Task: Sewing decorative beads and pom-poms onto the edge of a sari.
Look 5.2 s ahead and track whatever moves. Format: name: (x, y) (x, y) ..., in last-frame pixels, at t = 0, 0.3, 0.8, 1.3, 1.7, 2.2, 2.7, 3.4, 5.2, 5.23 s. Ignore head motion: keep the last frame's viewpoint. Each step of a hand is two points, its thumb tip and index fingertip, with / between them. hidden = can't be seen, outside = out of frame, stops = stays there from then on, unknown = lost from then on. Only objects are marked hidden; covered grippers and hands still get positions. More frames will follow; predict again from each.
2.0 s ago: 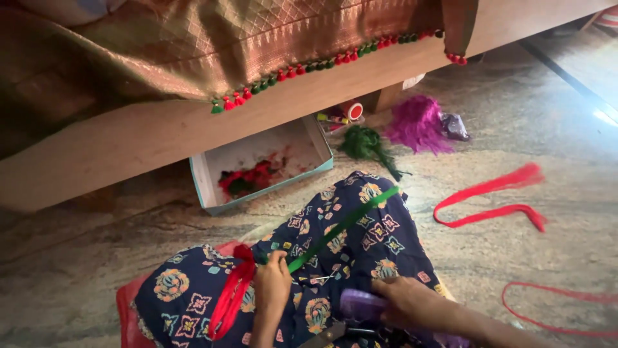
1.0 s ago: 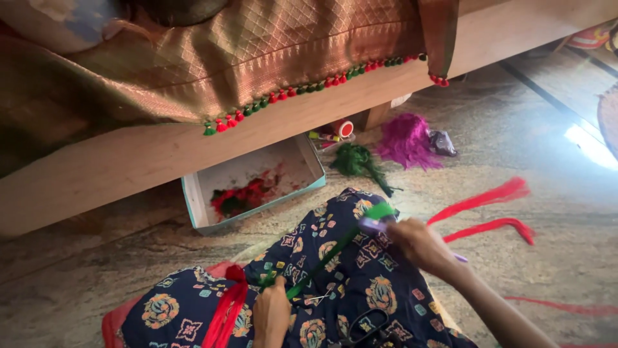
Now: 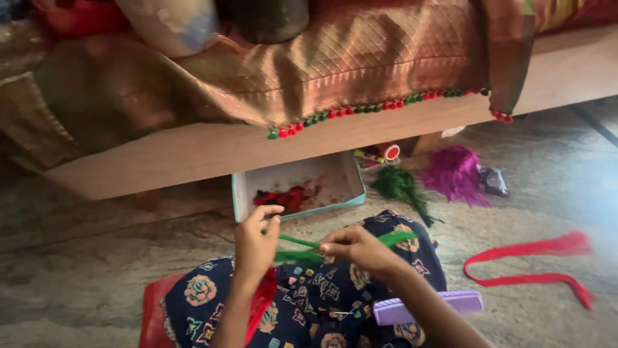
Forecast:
long green silk thread bundle: (309, 249) (285, 242) (265, 265) (273, 284) (267, 286) (317, 270) (323, 270) (327, 264) stops
left hand: (277, 217)/(280, 209) (229, 229)/(233, 220) (179, 279)/(182, 269) (182, 281)/(165, 269) (314, 249)/(314, 246) (328, 254)/(323, 252) (330, 270)/(329, 260) (334, 266)/(323, 248) (323, 265)/(322, 260) (322, 265)/(322, 261)
right hand: (323, 248)/(317, 249) (352, 239)/(348, 244) (343, 239)/(341, 243) (321, 252)/(319, 252) (318, 253)/(318, 254) (329, 263)/(331, 268) (334, 264)/(332, 266) (341, 257)/(338, 258) unknown

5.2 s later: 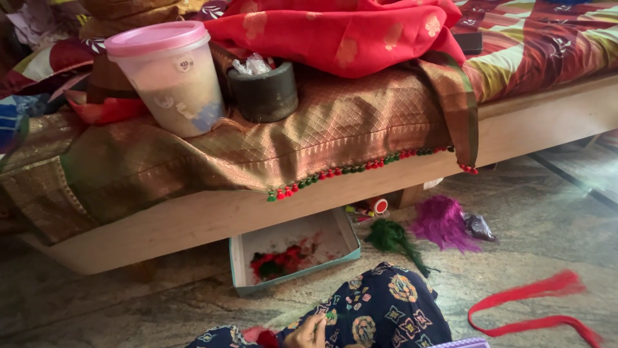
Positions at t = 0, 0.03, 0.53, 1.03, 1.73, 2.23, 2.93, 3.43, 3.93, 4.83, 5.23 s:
long green silk thread bundle: (326, 317) (326, 317) (303, 325) (304, 323) (308, 332) (311, 331) (312, 330) (310, 326) (260, 347) (258, 330) (257, 331)
metal needle: hidden hidden hidden hidden hidden hidden (336, 289) (338, 286) (336, 272) (374, 243) (338, 260)
left hand: (322, 317)/(322, 312) (322, 317)/(321, 313) (311, 314)/(308, 312) (312, 314)/(311, 313) (320, 322)/(319, 323) (324, 322)/(323, 322) (324, 322)/(323, 322) (322, 318)/(321, 319) (323, 286)/(326, 284) (319, 269)/(322, 266) (321, 271)/(323, 266)

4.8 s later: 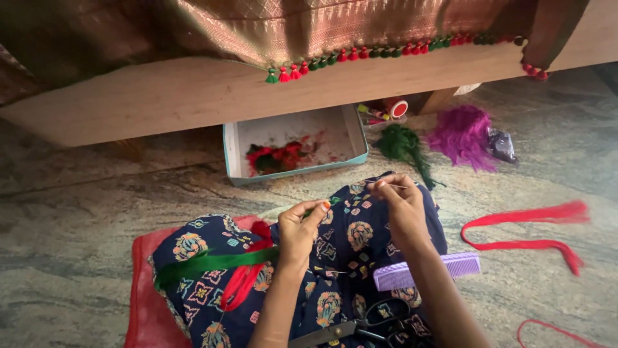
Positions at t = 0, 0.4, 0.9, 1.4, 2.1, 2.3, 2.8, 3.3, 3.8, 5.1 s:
long green silk thread bundle: (251, 258) (250, 259) (251, 258) (252, 258) (261, 262) (264, 258) (263, 258) (261, 262) stops
metal needle: (394, 186) (349, 199) (361, 207) (364, 209) (353, 208) (350, 207) (346, 208) (334, 207) hidden (343, 218)
left hand: (325, 205)/(328, 202) (327, 207)/(330, 203) (331, 210)/(335, 206) (333, 210)/(337, 208) (328, 203)/(331, 201) (322, 201)/(327, 199) (317, 201)/(323, 205) (322, 206)/(326, 206) (306, 198)/(325, 209) (336, 209)/(338, 209)
right hand: (379, 185)/(380, 183) (357, 208)/(357, 202) (351, 208)/(349, 205) (351, 211)/(349, 207) (342, 207)/(340, 204) (339, 206)/(337, 202) (334, 208)/(332, 202) (334, 212)/(330, 197) (339, 210)/(338, 208) (352, 213)/(344, 197)

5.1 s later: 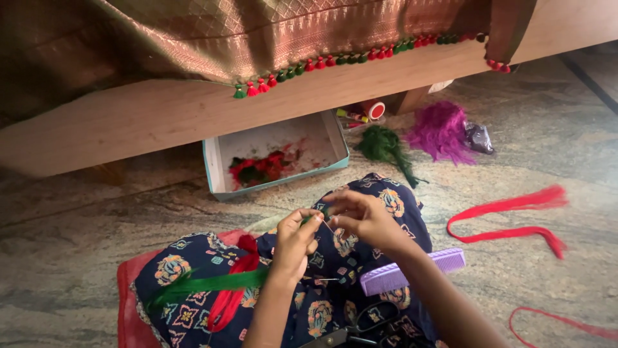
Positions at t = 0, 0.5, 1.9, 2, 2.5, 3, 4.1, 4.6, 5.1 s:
long green silk thread bundle: (246, 279) (248, 280) (304, 255) (303, 256) (304, 256) (303, 255) (353, 222) (345, 202) (348, 191)
metal needle: (326, 224) (329, 219) (378, 211) (380, 212) (373, 212) (373, 211) (359, 206) (357, 178) (370, 146)
left hand: (319, 216)/(321, 216) (312, 205)/(317, 213) (369, 206)/(369, 209) (368, 205)/(371, 210) (367, 214)/(370, 217) (362, 225)/(365, 230) (353, 207)/(348, 212) (344, 213)/(339, 217) (339, 222)/(338, 232)
right hand: (334, 219)/(325, 204) (331, 213)/(330, 212) (387, 217)/(386, 216) (386, 218)/(385, 215) (386, 217)/(380, 210) (381, 215)/(381, 210) (366, 208)/(379, 207) (364, 177)/(377, 177) (373, 149)/(388, 152)

